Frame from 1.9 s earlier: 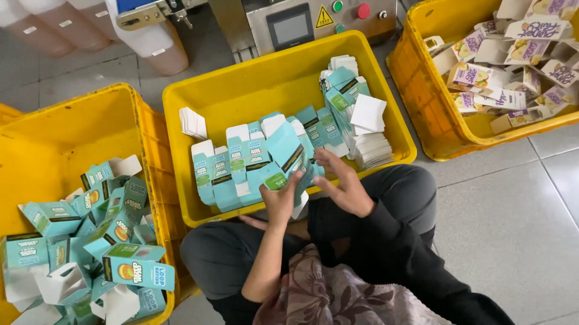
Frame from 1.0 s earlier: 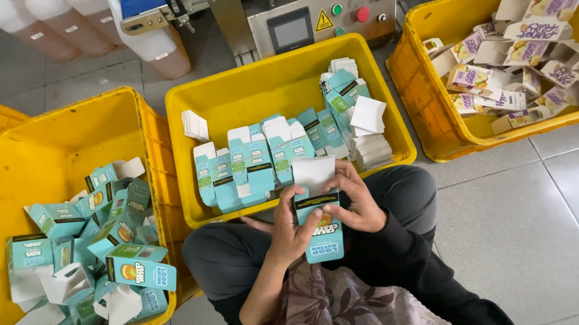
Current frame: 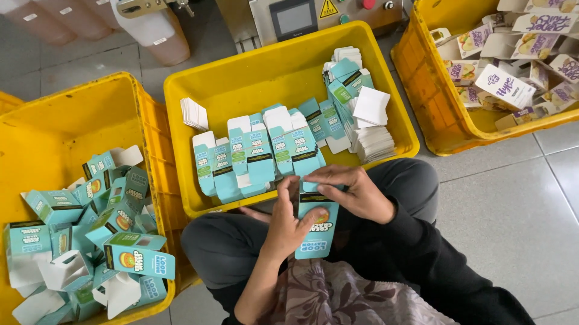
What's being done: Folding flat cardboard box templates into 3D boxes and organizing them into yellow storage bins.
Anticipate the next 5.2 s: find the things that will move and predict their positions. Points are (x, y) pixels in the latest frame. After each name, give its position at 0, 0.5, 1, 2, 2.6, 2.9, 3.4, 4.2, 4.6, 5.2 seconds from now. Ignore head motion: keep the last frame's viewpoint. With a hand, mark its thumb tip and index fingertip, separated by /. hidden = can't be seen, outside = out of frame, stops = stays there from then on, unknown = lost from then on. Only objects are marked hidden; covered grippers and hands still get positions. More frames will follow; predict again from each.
teal printed carton: (317, 218) (311, 222) (317, 216) (310, 206) (274, 194) (277, 194) (261, 190) (251, 184) (255, 175) (263, 178)
white cardboard insert: (372, 106) (372, 106) (372, 106) (372, 106) (364, 106) (364, 104) (333, 112) (292, 137) (262, 168) (299, 143)
left hand: (325, 208)/(297, 176) (320, 201)/(286, 163) (346, 214)/(291, 167) (330, 197)/(296, 162) (262, 175)/(279, 176) (264, 175)/(281, 178) (248, 174)/(264, 175) (240, 180)/(251, 174) (243, 175)/(255, 169) (240, 172)/(255, 168)
right hand: (320, 188)/(307, 179) (324, 190)/(302, 182) (322, 196)/(310, 166) (323, 188)/(307, 161) (360, 126)/(374, 91) (362, 124)/(373, 90) (336, 126)/(338, 103) (297, 143)/(293, 130) (278, 168)/(262, 168) (303, 153)/(302, 133)

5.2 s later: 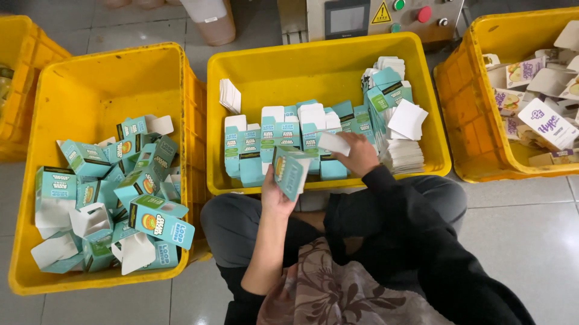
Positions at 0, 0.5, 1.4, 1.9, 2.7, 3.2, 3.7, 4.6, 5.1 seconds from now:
teal printed carton: (289, 172) (305, 180) (318, 198) (321, 194) (315, 200) (301, 187) (286, 180) (290, 177) (290, 164)
white cardboard insert: (334, 144) (333, 149) (333, 149) (333, 149) (333, 149) (333, 149) (333, 148) (315, 181) (292, 171)
left hand: (269, 161)/(284, 161) (269, 165)/(273, 155) (283, 179)/(286, 164) (286, 183)/(290, 166) (292, 182)/(312, 173) (274, 156)/(277, 156) (259, 157)/(284, 156) (274, 157)/(276, 182) (273, 161)/(295, 166)
right hand: (334, 155)/(337, 134) (358, 173)/(349, 173) (352, 243)/(315, 184) (315, 205)/(315, 184) (305, 214)/(296, 193) (309, 217)/(294, 197) (337, 166)/(346, 139) (340, 187)/(325, 184) (307, 185)/(299, 185)

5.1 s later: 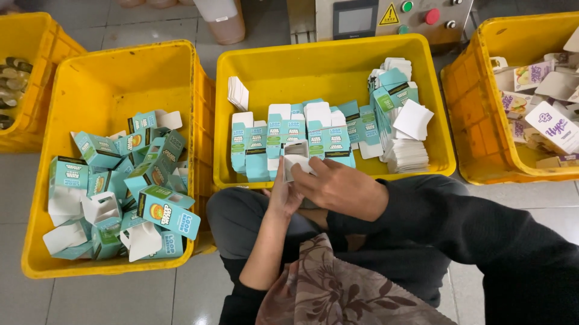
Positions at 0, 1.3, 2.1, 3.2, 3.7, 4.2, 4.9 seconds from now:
teal printed carton: (295, 161) (294, 167) (295, 166) (112, 185) stops
teal printed carton: (361, 126) (361, 126) (361, 126) (361, 126) (368, 119) (367, 114) (396, 136)
left hand: (279, 158)/(301, 164) (284, 154)/(301, 162) (280, 147)/(296, 157) (252, 169)/(244, 161) (267, 168)/(265, 163) (267, 167)/(265, 163) (346, 165)/(330, 147)
right hand: (312, 180)/(304, 180) (291, 182)/(298, 181) (302, 166)/(303, 173) (372, 155)/(375, 155) (367, 151)/(374, 156) (367, 142)/(368, 147) (357, 200)/(352, 198)

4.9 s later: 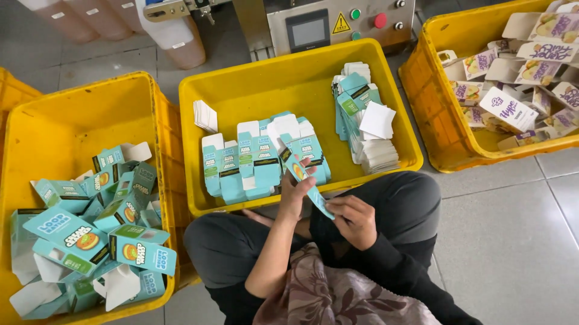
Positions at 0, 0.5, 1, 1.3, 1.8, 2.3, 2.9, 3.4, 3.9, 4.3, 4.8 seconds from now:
teal printed carton: (305, 179) (318, 202) (322, 216) (325, 231) (307, 224) (296, 224) (294, 222) (296, 220) (301, 213) (223, 193) (196, 190)
left hand: (315, 177)/(298, 160) (327, 200)/(315, 187) (321, 201)/(306, 180) (315, 199)/(311, 188) (338, 222)/(278, 174) (340, 224)/(283, 175) (338, 226)/(283, 175) (341, 224)/(285, 172) (341, 221)/(294, 167) (210, 185)/(232, 171) (190, 186)/(212, 173)
right hand: (330, 210)/(325, 209) (333, 187)/(333, 153) (329, 196)/(324, 171) (327, 194)/(334, 192) (318, 205)/(321, 179) (328, 191)/(322, 180) (331, 191)/(321, 182) (317, 199)/(309, 185) (318, 199)/(305, 180) (373, 143)/(374, 119) (374, 130)/(381, 108)

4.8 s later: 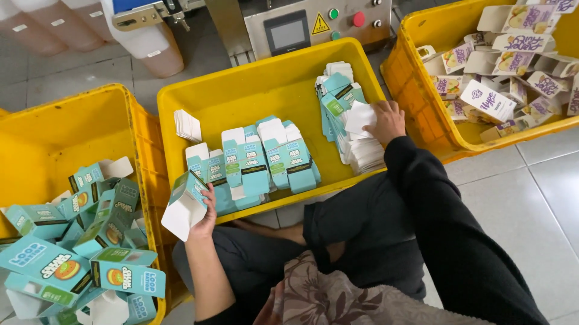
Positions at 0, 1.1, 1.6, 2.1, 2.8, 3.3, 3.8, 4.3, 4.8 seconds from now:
teal printed carton: (186, 204) (197, 201) (198, 202) (199, 203) (203, 197) (211, 193) (212, 191) (213, 187) (211, 192)
white cardboard insert: (360, 118) (287, 158) (285, 159) (285, 158) (288, 156) (209, 198) hidden hidden hidden
left hand: (181, 197)/(203, 182) (182, 199)/(209, 184) (185, 199)/(211, 185) (186, 199)/(210, 186) (196, 193)/(213, 184) (202, 185)/(215, 182) (202, 185)/(216, 183) (201, 184)/(213, 183) (196, 182)/(212, 179)
right hand: (365, 128)/(371, 105) (289, 142)/(288, 142) (298, 168)/(288, 151) (296, 162)/(288, 150) (298, 158)/(289, 141) (228, 189)/(216, 192) (224, 192)/(214, 192) (224, 192)/(217, 193) (222, 200)/(215, 199)

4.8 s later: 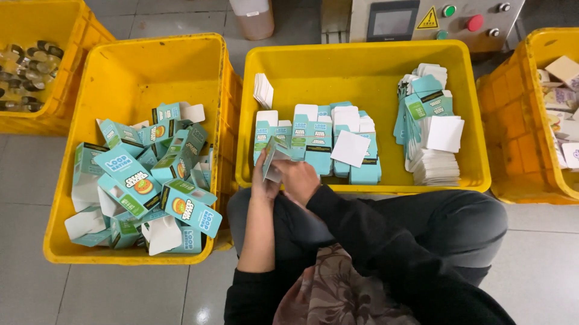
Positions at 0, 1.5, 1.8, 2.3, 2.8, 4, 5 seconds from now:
teal printed carton: (277, 159) (166, 221) stops
white cardboard insert: (350, 149) (349, 146) (397, 105) (386, 119) stops
stack of flat teal cartons: (356, 149) (356, 149) (356, 149) (356, 149) (361, 143) (372, 146) (357, 194)
left hand: (260, 147)/(273, 148) (330, 168)/(322, 157) (330, 167)/(324, 157) (340, 173)/(335, 164) (364, 154)/(345, 136) (389, 147)/(353, 142) (354, 192)/(344, 183)
right hand: (281, 170)/(275, 168) (352, 158)/(361, 134) (376, 126)/(412, 102) (370, 138)/(369, 126) (385, 132)/(383, 132) (400, 132)/(394, 132) (395, 131)/(396, 126)

